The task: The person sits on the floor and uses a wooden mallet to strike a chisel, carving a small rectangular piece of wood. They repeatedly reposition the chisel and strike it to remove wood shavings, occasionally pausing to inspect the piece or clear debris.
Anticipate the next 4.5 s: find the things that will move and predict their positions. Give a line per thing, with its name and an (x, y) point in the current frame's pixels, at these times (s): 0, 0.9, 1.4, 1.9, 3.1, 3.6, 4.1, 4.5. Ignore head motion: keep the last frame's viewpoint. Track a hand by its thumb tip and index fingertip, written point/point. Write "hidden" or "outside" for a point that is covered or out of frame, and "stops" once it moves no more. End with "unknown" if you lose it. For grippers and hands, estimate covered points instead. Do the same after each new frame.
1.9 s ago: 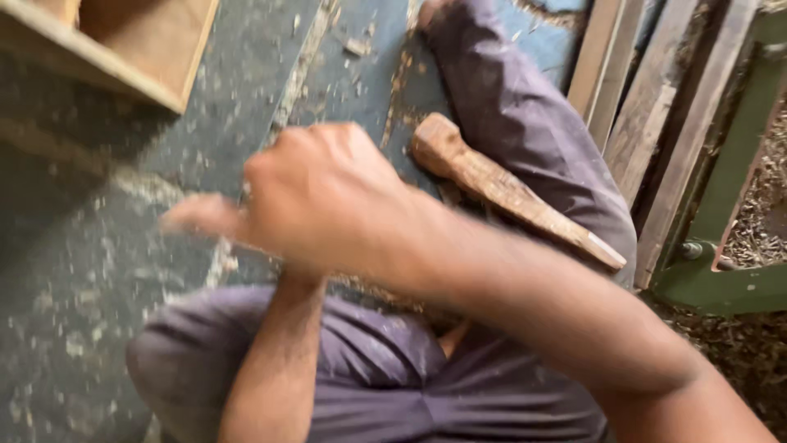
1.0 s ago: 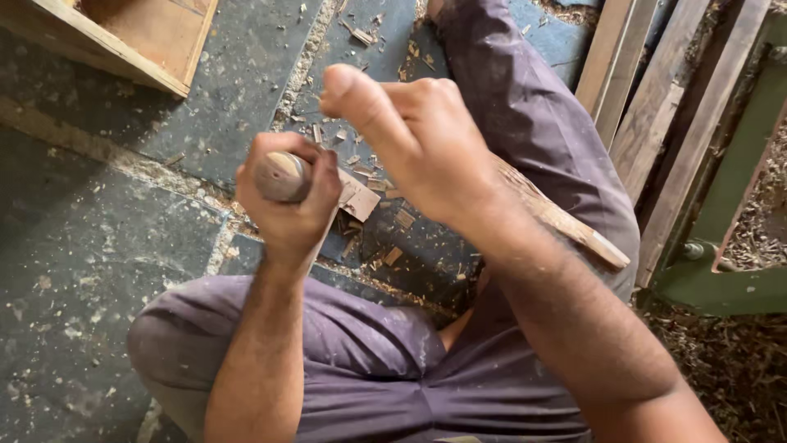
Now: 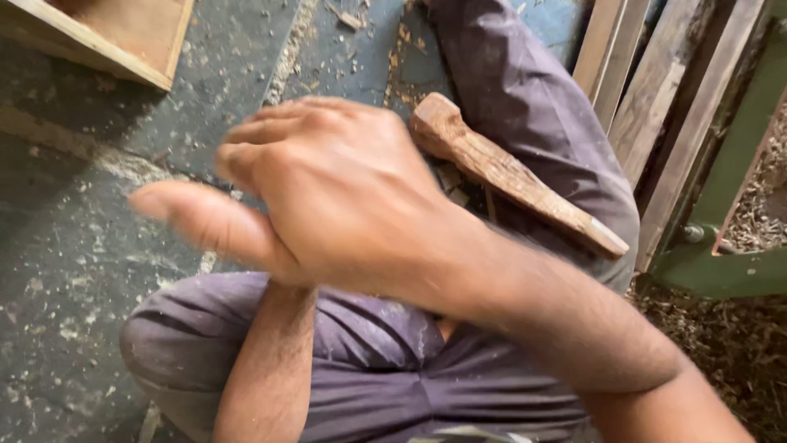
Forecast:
left hand: (250, 206)/(286, 184) (350, 168)/(332, 168) (272, 172)/(297, 174) (265, 164)/(300, 144) (285, 180)/(310, 191) (264, 173)/(302, 187) (259, 165)/(294, 181) (262, 172)/(290, 174)
right hand: (201, 175)/(297, 195) (235, 129)/(287, 153) (199, 177)/(288, 184) (199, 160)/(259, 171) (182, 186)/(292, 201) (177, 198)/(266, 212) (209, 194)/(281, 204) (168, 186)/(265, 190)

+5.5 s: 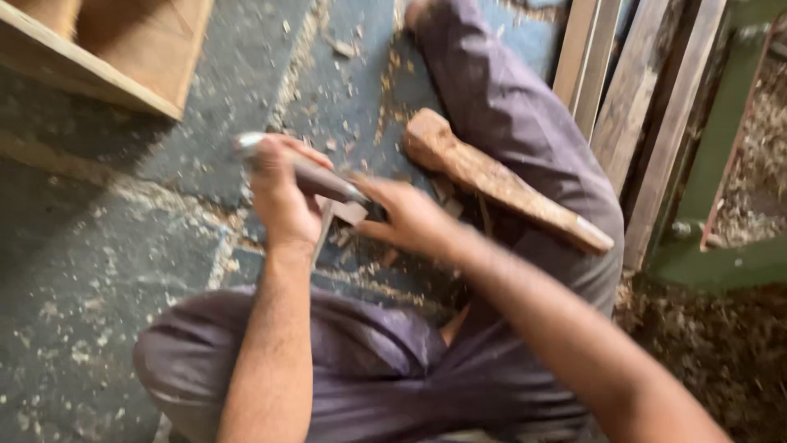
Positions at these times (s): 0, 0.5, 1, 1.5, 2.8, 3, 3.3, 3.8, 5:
chisel with wooden handle: (334, 188) (387, 181) (413, 188) stops
flat wooden strip with notched end: (322, 230) (327, 226) (331, 223) (441, 209) (345, 240) (344, 241) (342, 244) (334, 243) (335, 248)
left hand: (269, 152)/(297, 156) (334, 190)/(323, 195) (315, 232)/(308, 225) (399, 209)/(377, 157) (324, 237)/(280, 203) (300, 227)/(276, 202) (291, 209)/(288, 205) (264, 214)/(264, 215) (249, 219)/(266, 185)
right hand: (357, 233)/(349, 174) (381, 228)/(376, 197) (417, 293)/(411, 272) (421, 278)/(424, 220) (398, 278)/(400, 247) (400, 275)/(406, 241) (394, 282)/(397, 246) (404, 277)/(409, 240) (405, 283)/(420, 236)

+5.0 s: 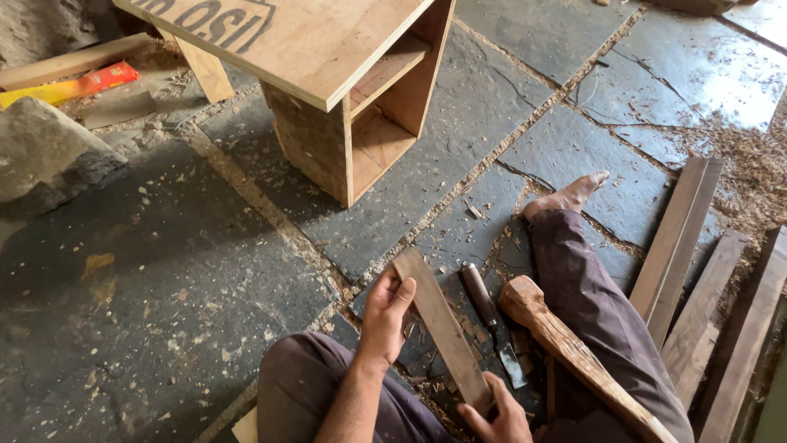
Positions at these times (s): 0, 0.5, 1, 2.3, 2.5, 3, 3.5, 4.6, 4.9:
chisel with wooden handle: (494, 325) (494, 325) (494, 325) (494, 325) (494, 325) (494, 325) (494, 325) (494, 325) (461, 322)
flat wooden strip with notched end: (445, 332) (438, 348) (437, 351) (517, 408) (536, 425) (716, 409) (429, 363) (425, 306) (434, 308)
left hand: (407, 282)/(417, 268) (395, 296)/(407, 259) (388, 287)/(401, 261) (481, 333)/(440, 307) (493, 342)/(447, 316) (506, 301)/(488, 252) (393, 363)/(376, 338) (400, 281)/(382, 285) (394, 273)/(379, 282)
right hand: (461, 409)/(482, 371) (464, 410)/(473, 372) (457, 416)/(470, 369) (469, 424)/(450, 424) (460, 416)/(442, 420) (464, 406)/(470, 382) (447, 435)/(450, 414) (478, 364)/(481, 357) (472, 358)/(466, 363)

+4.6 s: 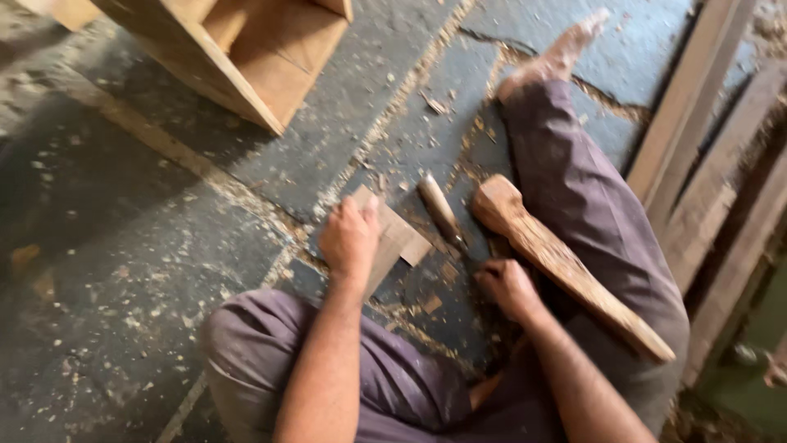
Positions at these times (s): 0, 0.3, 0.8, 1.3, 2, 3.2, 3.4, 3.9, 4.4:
chisel with wooden handle: (457, 239) (452, 240) (405, 221) (411, 189) (412, 198) (418, 193) (414, 187) (422, 199) (421, 200)
wooden mallet: (559, 262) (559, 262) (559, 262) (553, 265) (553, 265) (557, 263) (556, 262) (597, 189) (694, 220)
left hand: (377, 205)/(359, 211) (371, 195)/(358, 207) (412, 186)/(410, 163) (446, 174)/(427, 177) (452, 191)/(430, 189) (456, 193)/(438, 193) (450, 188)/(431, 186) (455, 199)/(436, 195) (449, 202)/(432, 201)
right hand: (478, 274)/(482, 265) (465, 277)/(461, 281) (453, 289)/(451, 282) (523, 281)/(548, 236) (526, 281)/(551, 232) (531, 282)/(551, 229) (536, 282)/(548, 232) (559, 271)/(608, 191) (571, 242)/(605, 198)

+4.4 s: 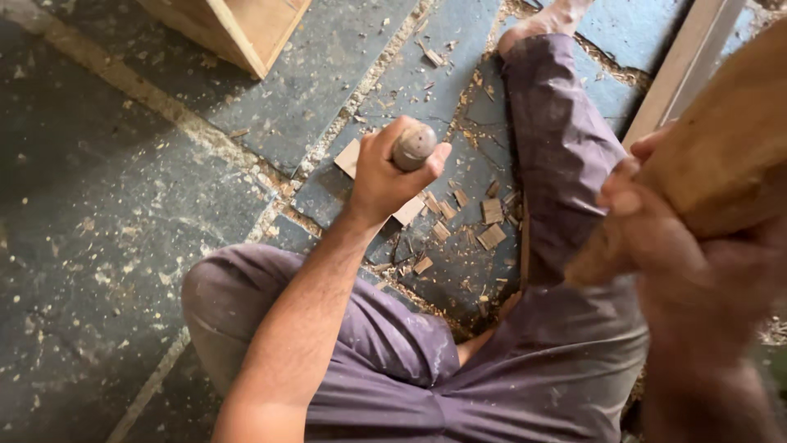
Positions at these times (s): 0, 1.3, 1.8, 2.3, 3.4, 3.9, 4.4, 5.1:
chisel with wooden handle: (412, 150) (391, 143) (402, 139) (418, 153) (386, 134) (394, 139) (417, 146) (403, 154)
wooden mallet: (701, 172) (495, 281) (497, 269) (650, 130) (570, 183) (734, 248) (586, 191) (472, 147)
left hand: (444, 152)/(425, 151) (426, 122)/(411, 132) (440, 143)/(423, 141) (447, 155)/(429, 156) (420, 129)/(405, 130) (428, 136)/(412, 136) (442, 152)/(424, 153) (432, 156)/(423, 143)
right hand: (577, 194)/(617, 146) (502, 307)/(487, 296) (508, 299)/(498, 311) (581, 266)/(592, 229) (573, 301)/(573, 242) (700, 337)/(671, 263) (558, 258)/(584, 194) (530, 245)/(545, 195)

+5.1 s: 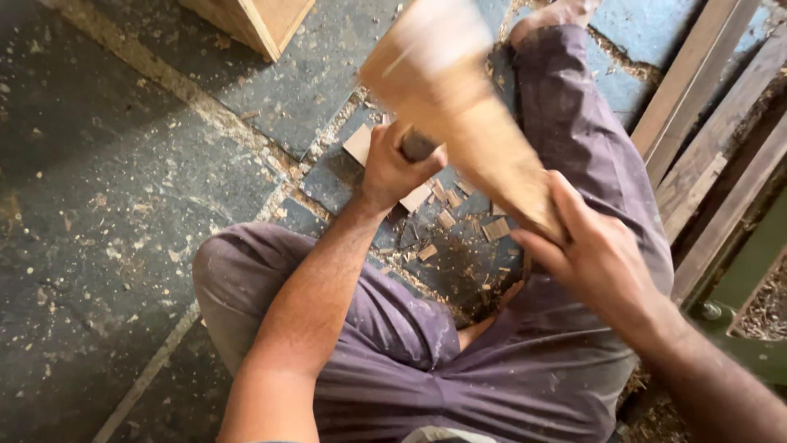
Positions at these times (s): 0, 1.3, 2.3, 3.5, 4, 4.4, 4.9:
chisel with wooden handle: (417, 146) (420, 137) (420, 156) hidden (365, 85) (417, 77) (481, 200)
wooden mallet: (486, 141) (683, 171) (612, 124) (460, 168) (478, 128) (470, 134) (467, 144)
left hand: (446, 149)/(438, 137) (453, 139)/(438, 134) (445, 155)/(431, 151) (441, 161)/(425, 141) (386, 61)/(367, 59) (445, 75)/(429, 78) (506, 226)/(526, 189)
right hand: (541, 241)/(557, 192) (652, 296)/(622, 283) (582, 242)/(602, 211) (515, 264)/(547, 196) (487, 174)/(512, 148) (493, 187)/(506, 141) (474, 186)/(461, 166)

